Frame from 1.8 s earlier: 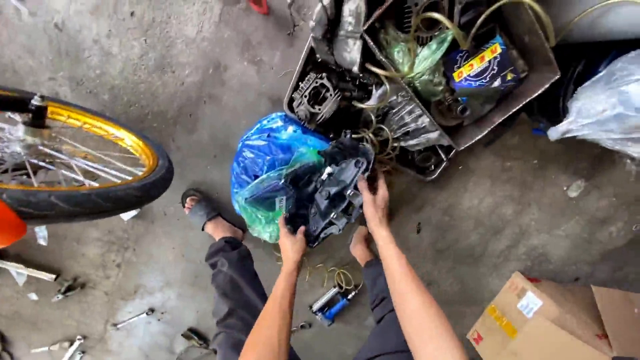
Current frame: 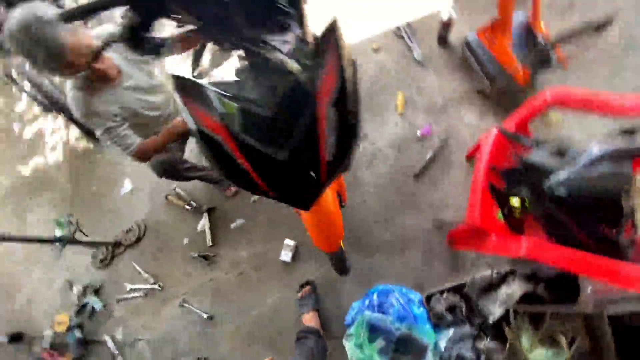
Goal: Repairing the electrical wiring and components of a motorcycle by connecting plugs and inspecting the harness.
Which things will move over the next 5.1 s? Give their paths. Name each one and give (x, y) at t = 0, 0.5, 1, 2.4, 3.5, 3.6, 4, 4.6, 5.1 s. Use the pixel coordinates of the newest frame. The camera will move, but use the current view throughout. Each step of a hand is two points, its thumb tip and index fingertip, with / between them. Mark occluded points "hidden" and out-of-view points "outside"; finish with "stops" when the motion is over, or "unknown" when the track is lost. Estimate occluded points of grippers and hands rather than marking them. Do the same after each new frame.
black handlebar switch housing with cable: hidden (142, 45) (142, 45) (142, 45) (133, 53) (132, 53) (133, 54) (125, 49) (114, 43)

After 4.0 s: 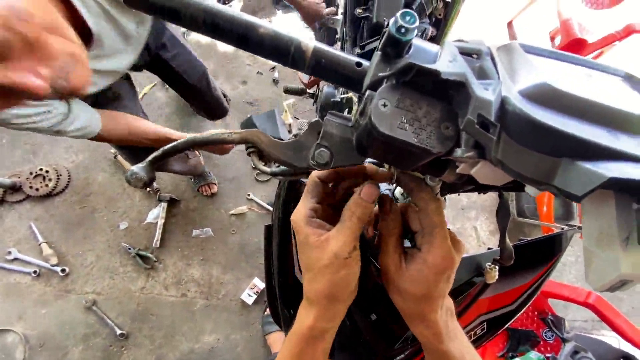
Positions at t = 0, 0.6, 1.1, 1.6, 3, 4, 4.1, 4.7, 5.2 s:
black wire with small white plug: (491, 271) (491, 271) (491, 271) (491, 271) (491, 271) (491, 271) (491, 271) (491, 271) (479, 250)
left hand: (370, 186)/(361, 175) (386, 179)/(388, 166) (386, 182)/(391, 178) (364, 180)/(354, 171) (397, 175)/(359, 176) (382, 186)/(347, 178) (381, 186)/(349, 177) (369, 187)/(352, 183) (413, 239)/(413, 220)
right hand: (386, 202)/(397, 174) (399, 196)/(406, 180) (400, 204)/(403, 183) (439, 192)/(441, 182) (452, 171)/(455, 183) (437, 192)/(421, 179) (436, 191)/(419, 174) (423, 236)/(431, 202) (469, 257)/(486, 233)

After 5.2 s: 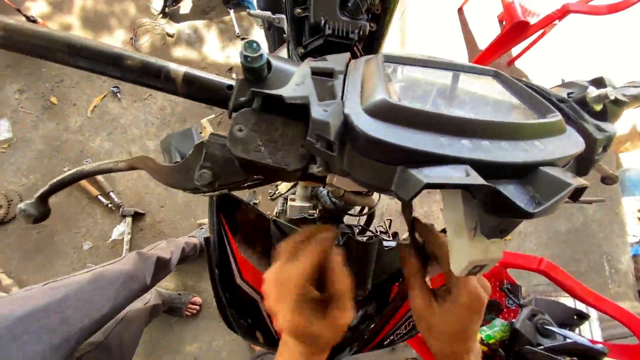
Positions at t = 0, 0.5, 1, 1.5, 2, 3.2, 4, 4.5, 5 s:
black wire with small white plug: (418, 240) (432, 268) (432, 268) (432, 268) (432, 268) (432, 268) (432, 268) (432, 268) (444, 267)
left hand: (335, 243)/(333, 225) (389, 218)/(389, 192) (375, 222)/(374, 207) (370, 240)/(378, 222) (396, 253)/(399, 213) (388, 187)/(390, 195) (386, 187)/(391, 180) (384, 191)/(389, 184) (381, 204)/(395, 195)
right hand: (406, 249)/(419, 225) (414, 227)/(417, 205) (400, 241)/(419, 245) (400, 191)/(408, 203) (393, 241)/(410, 187) (433, 205)/(418, 187) (420, 203)/(418, 192) (437, 218)/(438, 200) (414, 258)/(422, 225)

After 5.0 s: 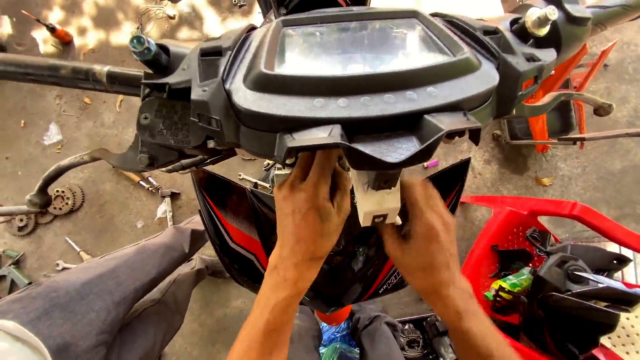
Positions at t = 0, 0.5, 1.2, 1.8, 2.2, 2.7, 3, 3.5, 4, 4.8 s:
black handlebar switch housing with cable: hidden hidden hidden hidden (198, 148) (119, 172) (129, 171) (170, 174) (156, 152) (134, 173)
black wire with small white plug: (396, 220) (354, 247) (365, 253) (393, 265) (356, 291) (357, 284) (352, 280) (342, 285) (357, 294) hidden
left hand: (330, 166)/(340, 156) (335, 169)/(322, 161) (294, 196)/(268, 172) (168, 259)/(191, 254) (149, 144)/(186, 148) (77, 167)/(67, 139) (102, 170)/(95, 142) (139, 163)/(161, 146) (163, 173)/(148, 134) (155, 203)/(116, 152)
right hand: (379, 213)/(385, 181) (367, 256)/(360, 232) (359, 271)/(361, 233) (378, 265)/(371, 239) (350, 293)/(340, 278) (350, 285)/(347, 266) (347, 283)/(343, 264) (335, 290)/(330, 270) (344, 301)/(340, 277) (348, 297)/(342, 277)

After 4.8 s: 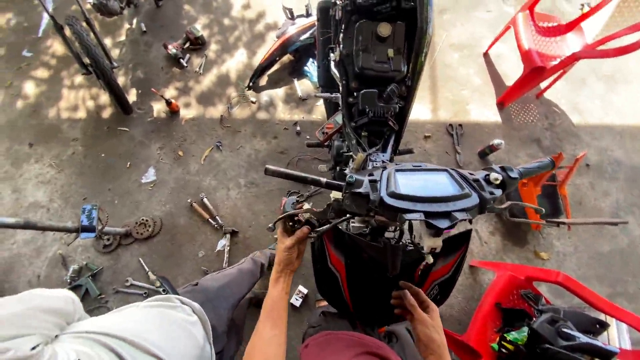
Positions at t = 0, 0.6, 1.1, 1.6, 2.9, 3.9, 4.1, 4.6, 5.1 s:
black handlebar switch housing with cable: (296, 212) (299, 204) (284, 205) (302, 195) (305, 213) (299, 210) (299, 221) (302, 229) (300, 226)
left hand: (309, 228)/(284, 200) (303, 217)/(292, 192) (283, 246)/(289, 237) (288, 197)/(307, 197) (291, 217)/(312, 215) (285, 219)/(297, 210) (292, 236)/(295, 231) (308, 246)/(290, 223) (312, 240)/(289, 222)
right hand: (405, 291)/(399, 284) (439, 304)/(433, 298) (491, 305)/(483, 297) (496, 254)/(491, 242) (366, 189)/(354, 189) (470, 237)/(466, 224) (472, 238)/(469, 223) unknown

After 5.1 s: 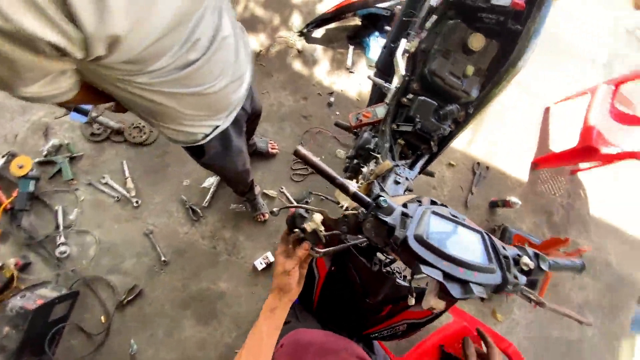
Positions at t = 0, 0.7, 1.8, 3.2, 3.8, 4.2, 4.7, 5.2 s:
black handlebar switch housing with cable: (303, 224) (306, 222) (308, 218) (305, 214) (305, 214) (306, 214) (305, 213) (308, 202)
black wire with small white plug: hidden hidden (424, 310) (420, 312) (421, 315) (417, 314) (402, 323) (389, 318)
left hand: (311, 245)/(293, 213) (307, 239)/(301, 219) (307, 234)/(301, 215) (309, 233)/(299, 210) (309, 233)/(303, 213) (310, 229)/(306, 211) (311, 230)/(305, 210) (312, 218)/(310, 205)
right hand: (467, 336)/(479, 331) (456, 330)/(460, 319) (417, 310)/(424, 295) (406, 299)/(407, 296) (406, 304)/(405, 303) (402, 305)/(402, 314) (397, 306)/(404, 295) (384, 308)/(385, 300)

